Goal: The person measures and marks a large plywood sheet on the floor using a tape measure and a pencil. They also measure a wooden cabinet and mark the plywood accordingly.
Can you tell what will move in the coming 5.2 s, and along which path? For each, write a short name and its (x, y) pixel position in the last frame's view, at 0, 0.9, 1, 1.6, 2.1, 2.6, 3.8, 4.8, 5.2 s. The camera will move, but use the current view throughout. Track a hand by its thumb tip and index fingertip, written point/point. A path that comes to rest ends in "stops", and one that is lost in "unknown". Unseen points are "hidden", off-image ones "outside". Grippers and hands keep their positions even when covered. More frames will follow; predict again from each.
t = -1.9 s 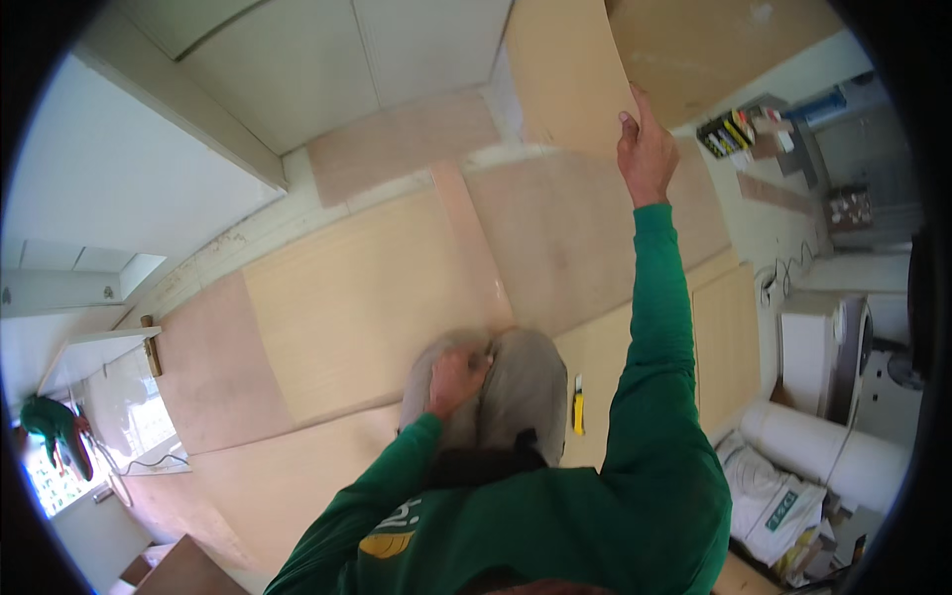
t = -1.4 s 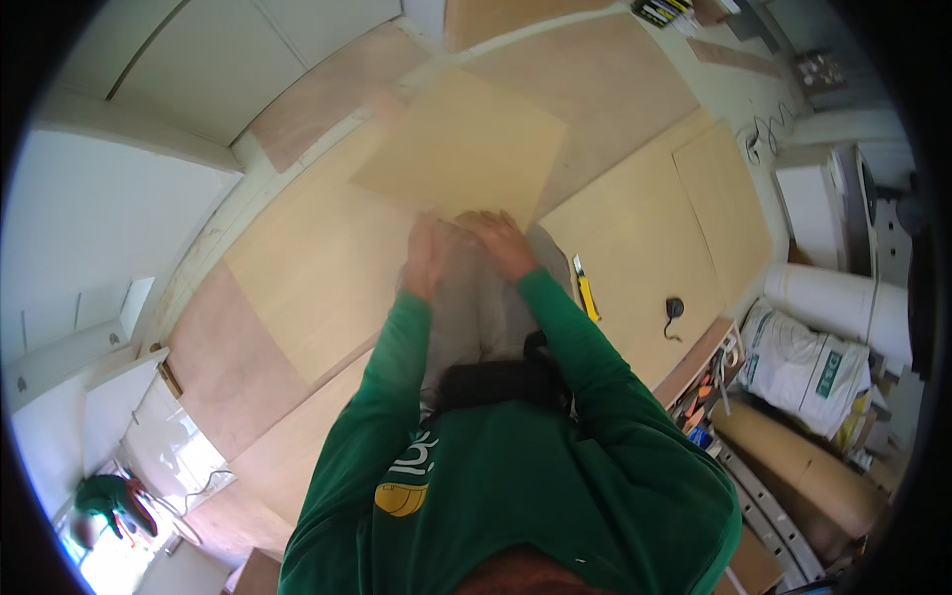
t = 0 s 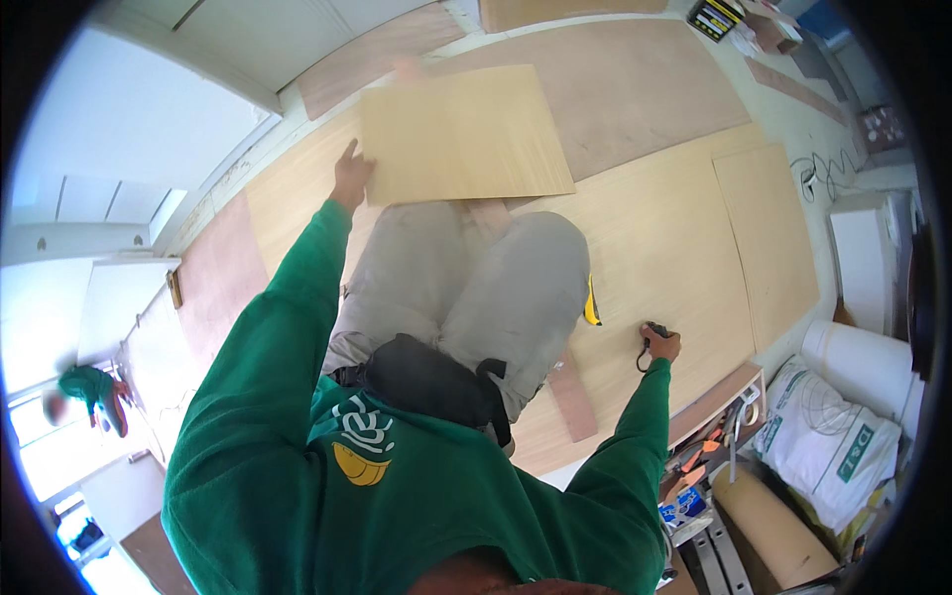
small plywood panel: (461, 137) (462, 132) (462, 132) (462, 132) (462, 132) (462, 132) (470, 124) outside outside
black tape measure: (656, 332) (565, 223) (570, 230) (581, 351) (534, 200) (527, 209) (566, 265) hidden hidden
left hand: (371, 158)/(360, 143) (537, 187)/(528, 170) (560, 223)/(559, 204) (473, 91)/(476, 90) (495, 206)/(503, 164) (482, 207)/(499, 159) (481, 183)/(477, 140) outside (455, 218)/(447, 197)
right hand: (643, 327)/(663, 336) (541, 243)/(591, 201) (546, 250)/(598, 207) (586, 370)/(595, 359) (535, 294)/(545, 285) (536, 278)/(541, 268) (555, 259)/(571, 254) (511, 90)/(528, 75) outside

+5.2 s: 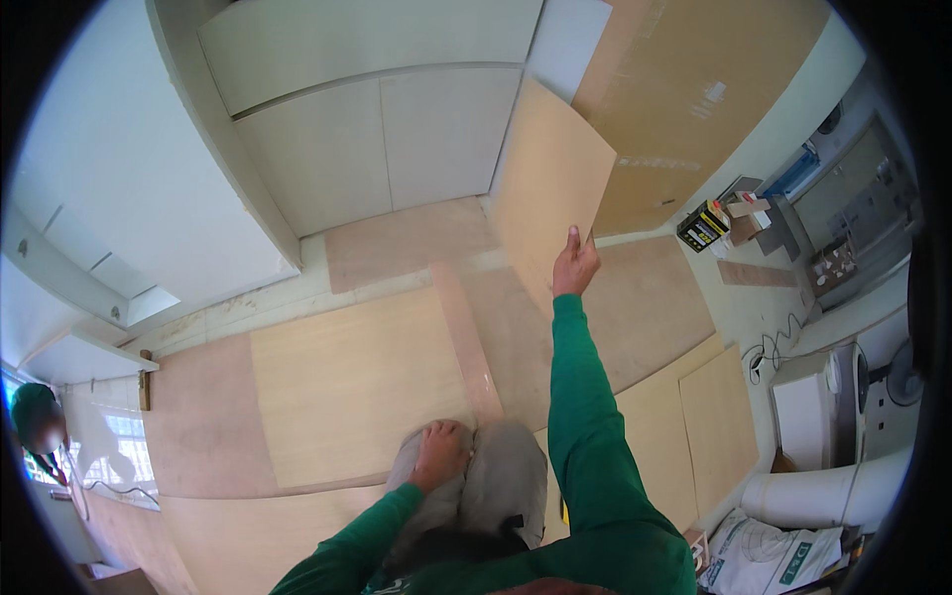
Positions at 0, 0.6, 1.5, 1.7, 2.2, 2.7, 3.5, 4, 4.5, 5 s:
small plywood panel: (547, 186) (533, 141) (522, 157) (522, 157) (522, 157) (522, 157) (522, 157) hidden hidden hidden
large thin plywood sheet: (357, 384) (357, 384) (357, 384) (357, 384) (357, 384) (401, 387) (317, 354) (740, 334) hidden (893, 276)
left hand: (475, 449)/(469, 427) (480, 445)/(470, 425) (483, 436)/(473, 420) (467, 422)/(462, 409) (339, 459)/(337, 452) (340, 424)/(351, 436) (267, 367)/(266, 364) (610, 383)/(537, 332) unknown
right hand: (574, 226)/(583, 218) (541, 174)/(549, 174) (513, 254)/(523, 242) (552, 403)/(561, 388) (528, 522)/(537, 512) (530, 501)/(545, 493) (568, 482)/(584, 469) (566, 525)/(587, 500) (755, 514)/(746, 522) (791, 367)/(778, 364)

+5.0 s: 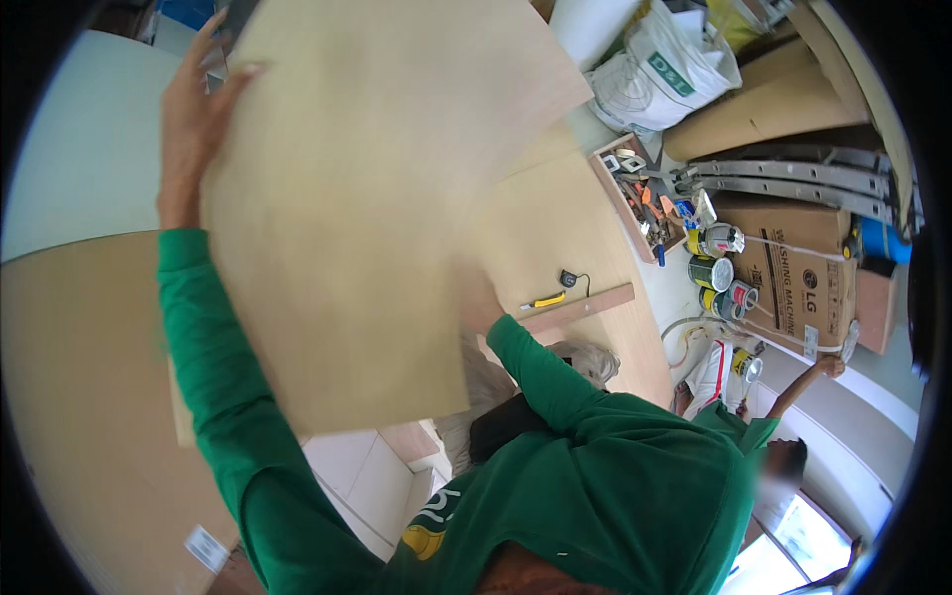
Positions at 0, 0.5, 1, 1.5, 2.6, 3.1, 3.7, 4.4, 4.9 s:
large thin plywood sheet: (364, 201) (461, 160) (465, 96) (478, 75) (484, 122) (484, 126) (484, 133) (485, 134) (488, 140)
rectangular thin plywood sheet: (487, 110) (487, 110) (487, 110) (487, 110) (487, 110) (487, 110) (487, 110) (417, 183) (520, 166)
left hand: (252, 56)/(225, 27) (341, 322)/(339, 302) (323, 229)/(327, 220) (351, 147)/(358, 141) (438, 108)/(436, 101) (442, 105)/(445, 96) (458, 106)/(463, 94) (461, 100)/(467, 94) (480, 136)/(485, 128)
right hand: (458, 263)/(452, 250) (498, 188)/(514, 186) (505, 146)/(515, 144) (501, 142)/(508, 143) (508, 180)/(518, 191) (511, 167)/(517, 175) (512, 186)/(536, 191) (518, 176)/(528, 182) (556, 173)/(581, 178)

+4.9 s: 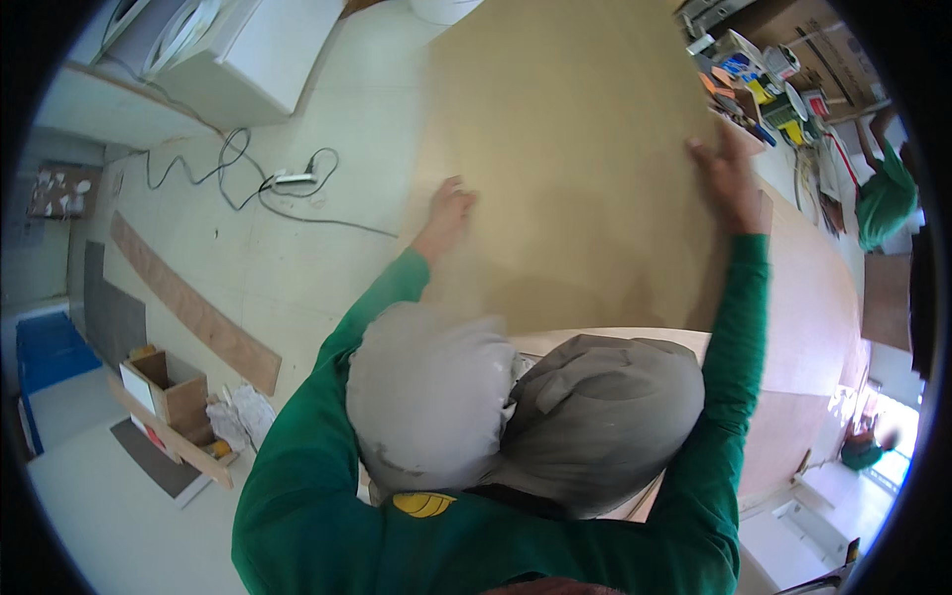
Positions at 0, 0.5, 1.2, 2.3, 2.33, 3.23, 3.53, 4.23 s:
large thin plywood sheet: (573, 178) (594, 125) (535, 107) hidden hidden hidden hidden hidden
rectangular thin plywood sheet: (573, 178) (602, 127) (519, 100) hidden hidden hidden hidden hidden
left hand: (473, 195)/(462, 179) (438, 129)/(393, 107) (397, 119)/(391, 104) (271, 525)/(264, 514) (274, 533)/(268, 524) unknown
right hand: (691, 138)/(712, 116) (717, 131)/(719, 79) (689, 134)/(693, 85) unknown

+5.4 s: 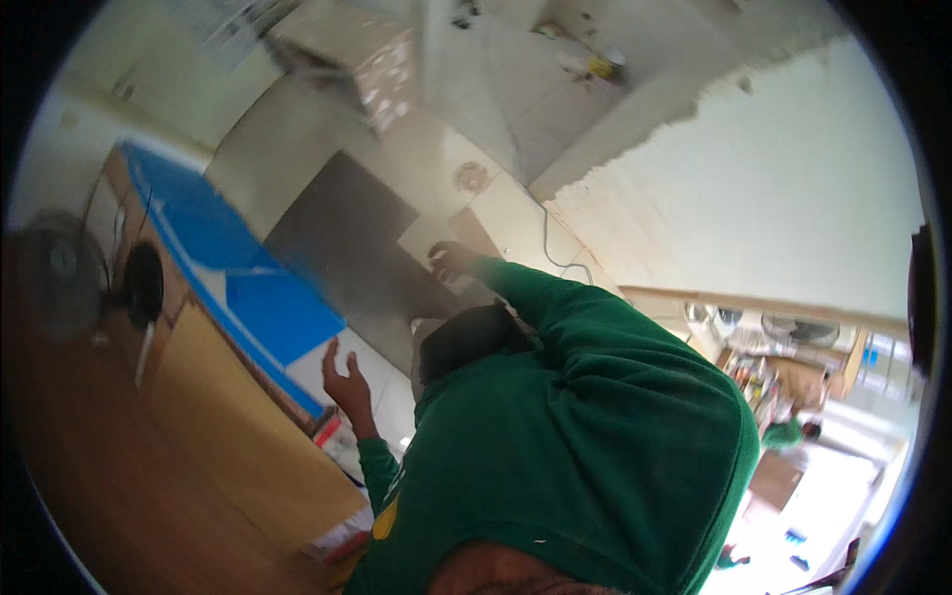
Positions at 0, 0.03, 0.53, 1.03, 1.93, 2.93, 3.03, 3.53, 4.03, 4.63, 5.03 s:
black tape measure: hidden hidden (712, 438) (712, 438) (712, 438) (712, 438) (712, 438) (712, 438) (712, 438) (694, 442) (672, 492)
left hand: (351, 356)/(335, 341) (361, 350)/(348, 333) (395, 302)/(399, 294) (514, 196)/(514, 194) unknown
right hand: (433, 265)/(429, 259) (452, 254)/(449, 250) (549, 340)/(546, 345) (555, 372)/(551, 371) (575, 452)/(572, 448) (655, 497)/(651, 495) (661, 502)/(658, 501) (678, 486)/(681, 483) (690, 450)/(701, 441) (679, 441)/(683, 435) (660, 488)/(651, 491)

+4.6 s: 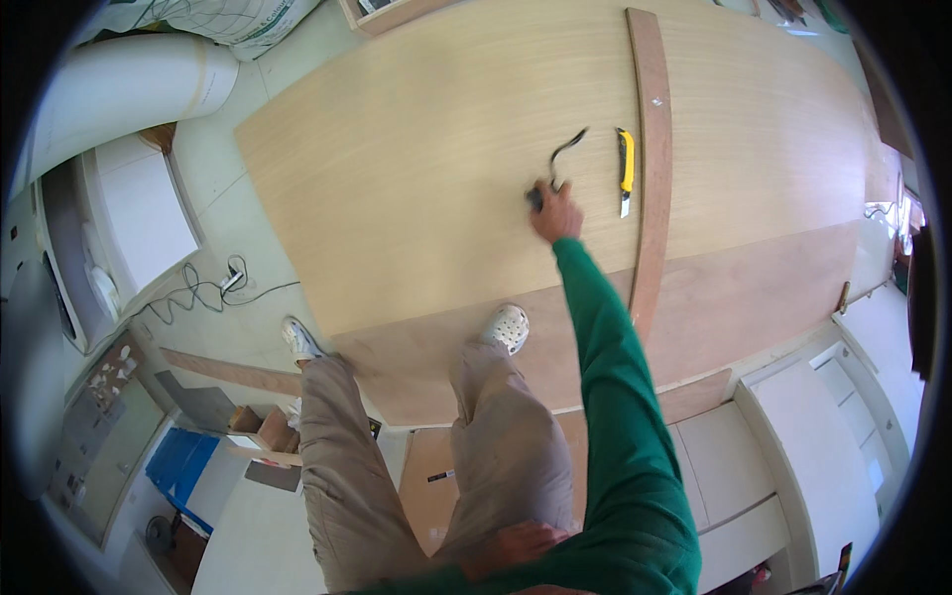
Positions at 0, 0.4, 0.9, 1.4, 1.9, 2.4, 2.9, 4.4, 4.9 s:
black tape measure: (538, 196) (559, 403) (422, 521) (149, 446) (121, 407) (109, 387) (111, 387) (61, 363) (49, 341)
left hand: (551, 550)/(570, 535) (528, 541)/(535, 532) (345, 444)/(349, 431) (229, 465)/(232, 462) (263, 488)/(263, 485) (174, 465)/(174, 460) (189, 461)/(191, 456) (72, 363)/(74, 358) (52, 328)/(55, 324)
right hand: (536, 208)/(538, 183) (567, 371)/(550, 388) (443, 456)/(449, 457) (144, 407)/(163, 407) (155, 377)/(166, 377) (118, 377)/(121, 373) (118, 374)/(121, 374) (66, 354)/(68, 348) (54, 333)/(59, 329)

